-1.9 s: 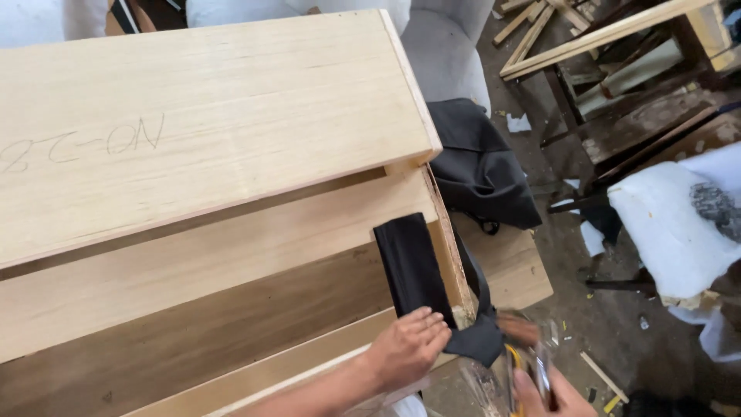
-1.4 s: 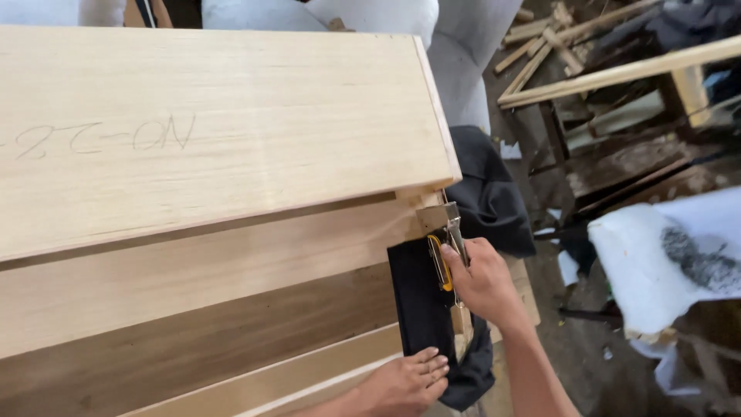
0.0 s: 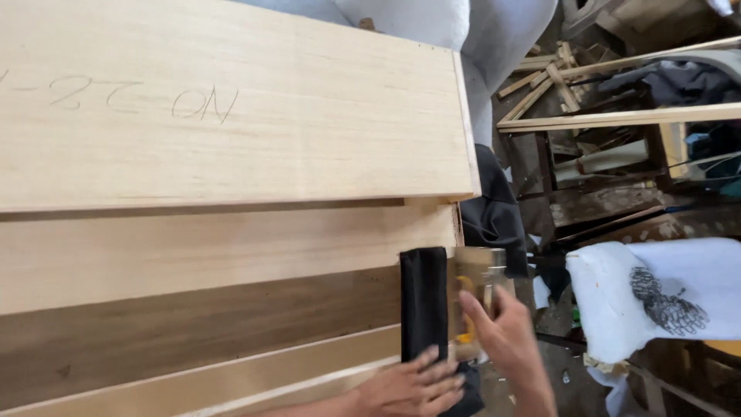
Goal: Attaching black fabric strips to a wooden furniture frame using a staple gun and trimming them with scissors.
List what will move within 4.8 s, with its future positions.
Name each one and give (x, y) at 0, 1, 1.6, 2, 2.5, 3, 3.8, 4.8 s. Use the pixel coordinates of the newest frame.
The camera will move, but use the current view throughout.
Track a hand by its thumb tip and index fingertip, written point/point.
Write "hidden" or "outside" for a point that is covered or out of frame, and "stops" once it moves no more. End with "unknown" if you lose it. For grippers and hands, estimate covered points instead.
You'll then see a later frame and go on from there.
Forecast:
metal staple gun with yellow grip: (477, 295) (482, 340) (478, 345) (454, 307) (451, 302) (452, 310) (449, 307) (448, 303)
left hand: (440, 398)/(459, 392) (433, 382)/(443, 367) (437, 383)/(447, 367) (439, 386)/(442, 370) (443, 384)/(445, 373) (438, 404)/(446, 395) (439, 406)/(434, 399) (435, 403)/(432, 404)
right hand: (460, 297)/(471, 313) (481, 337)/(477, 359) (489, 330)/(487, 359) (468, 282)/(457, 311) (428, 311)/(447, 319) (456, 301)/(449, 305) (439, 334)/(459, 313) (430, 321)/(450, 329)

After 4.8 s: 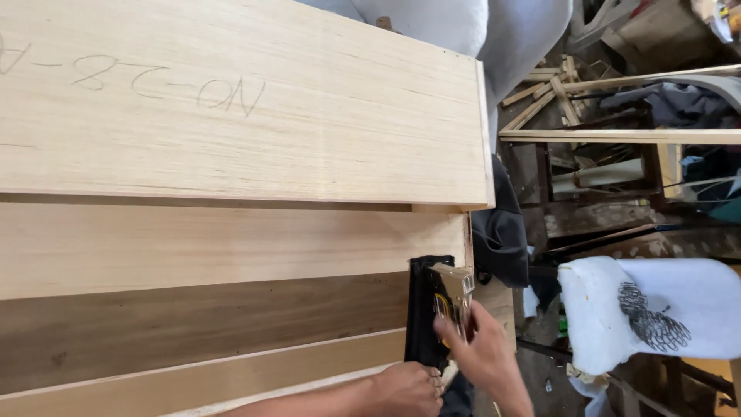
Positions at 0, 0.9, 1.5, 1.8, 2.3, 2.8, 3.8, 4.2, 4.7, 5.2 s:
metal staple gun with yellow grip: (453, 303) (438, 310) (456, 330) outside (472, 334) stops
long black fabric strip: (421, 329) (415, 330) (421, 342) (489, 339) (642, 368) (456, 353) (484, 336) (510, 318) (516, 292) (509, 286)
large black-handled scissors: (483, 272) (483, 272) (483, 272) (483, 272) (483, 272) (483, 272) (504, 288) (507, 278) (473, 266) (474, 269)
left hand: (432, 401)/(429, 402) (428, 405)/(422, 408) outside/(433, 416) (418, 294)/(426, 309) (620, 386)/(620, 360) (443, 308)/(409, 288) (472, 287)/(488, 273) (499, 292)/(490, 280) (524, 299)/(502, 287) (528, 319)/(491, 284)
right hand: (438, 321)/(456, 330) (452, 294)/(446, 331) (474, 315)/(461, 344) (552, 412)/outside (470, 349)/(477, 345) (485, 276)/(476, 259) (518, 326)/(518, 321) (529, 304)/(537, 280) (516, 278)/(510, 269) (502, 273)/(512, 278)

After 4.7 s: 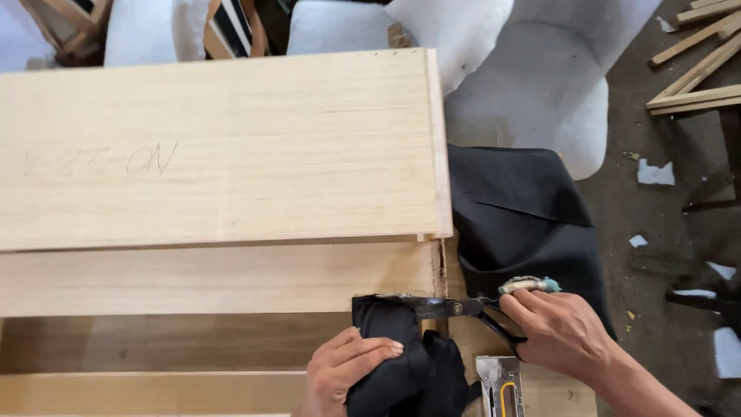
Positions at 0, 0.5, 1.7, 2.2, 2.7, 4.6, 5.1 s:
long black fabric strip: (399, 365) (385, 354) (350, 336) (338, 356) (432, 391) hidden hidden
large black-handled scissors: (463, 308) (464, 312) (458, 317) (449, 313) (487, 305) hidden hidden
left hand: (384, 379)/(399, 352) (351, 413)/(392, 346) (306, 392)/(373, 337) outside/(368, 349) outside/(415, 394) unknown
right hand: (537, 331)/(519, 317) (509, 322)/(523, 331) (514, 354)/(510, 340) (499, 355)/(494, 335) (510, 328)/(524, 338) unknown

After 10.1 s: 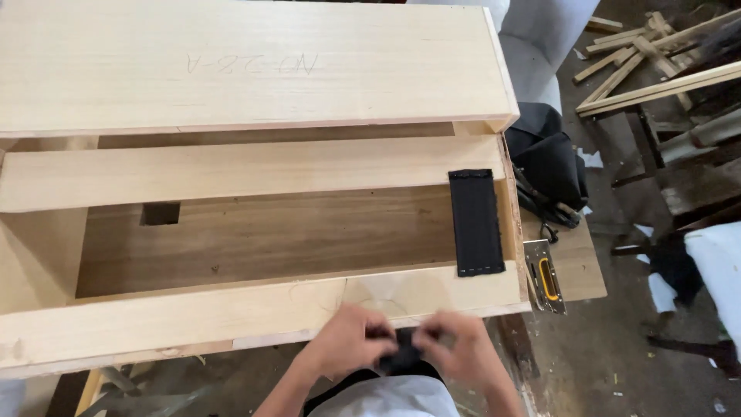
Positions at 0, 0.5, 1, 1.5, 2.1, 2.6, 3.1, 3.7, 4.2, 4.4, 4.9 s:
metal staple gun with yellow grip: (544, 276) (544, 276) (544, 276) (540, 269) (550, 271) (559, 280) (510, 394) (417, 325) (420, 330) (423, 328) (388, 330)
long black fabric strip: (402, 350) (404, 302) (398, 298) (399, 297) (402, 291) (400, 290) (398, 287) (388, 280) (386, 282) (387, 281) (392, 273)
left hand: (393, 343)/(396, 344) (384, 280)/(380, 281) (386, 282)/(400, 270) (379, 285)/(402, 277) (380, 283)/(408, 272) (378, 284)/(410, 273) (376, 280)/(419, 266) (371, 273)/(414, 262) (374, 273)/(367, 268) (372, 274)/(354, 270) (364, 271)/(350, 263)
right hand: (416, 337)/(420, 335) (414, 273)/(420, 275) (407, 267)/(412, 261) (541, 288)/(556, 286) (544, 279)/(553, 277) (552, 257)/(562, 270) (545, 402)/(528, 406) (423, 310)/(415, 334) (405, 342)/(425, 341) (411, 326)/(438, 321) (393, 316)/(388, 334)

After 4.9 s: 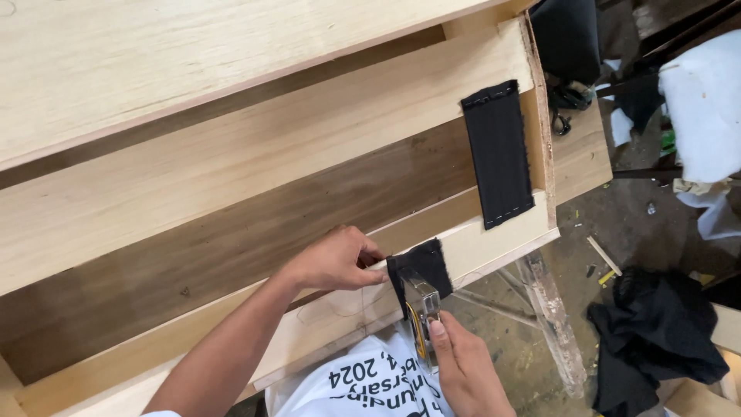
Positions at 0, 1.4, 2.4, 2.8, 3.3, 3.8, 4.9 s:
metal staple gun with yellow grip: (421, 315) (417, 312) (441, 299) (449, 306) (427, 305) (424, 306) hidden
long black fabric strip: (421, 270) (427, 266) (413, 280) (415, 281) (420, 269) (422, 269) (433, 289)
left hand: (385, 275)/(365, 272) (402, 262)/(398, 257) (400, 260)/(391, 264) (402, 262)/(394, 265) (398, 258)/(395, 261) (398, 259)/(391, 259) (475, 346)/(474, 339)
right hand: (436, 321)/(428, 329) (416, 332)/(420, 335) (428, 322)/(448, 319) (445, 323)/(457, 312) (436, 314)/(436, 332) (404, 328)/(428, 322) unknown

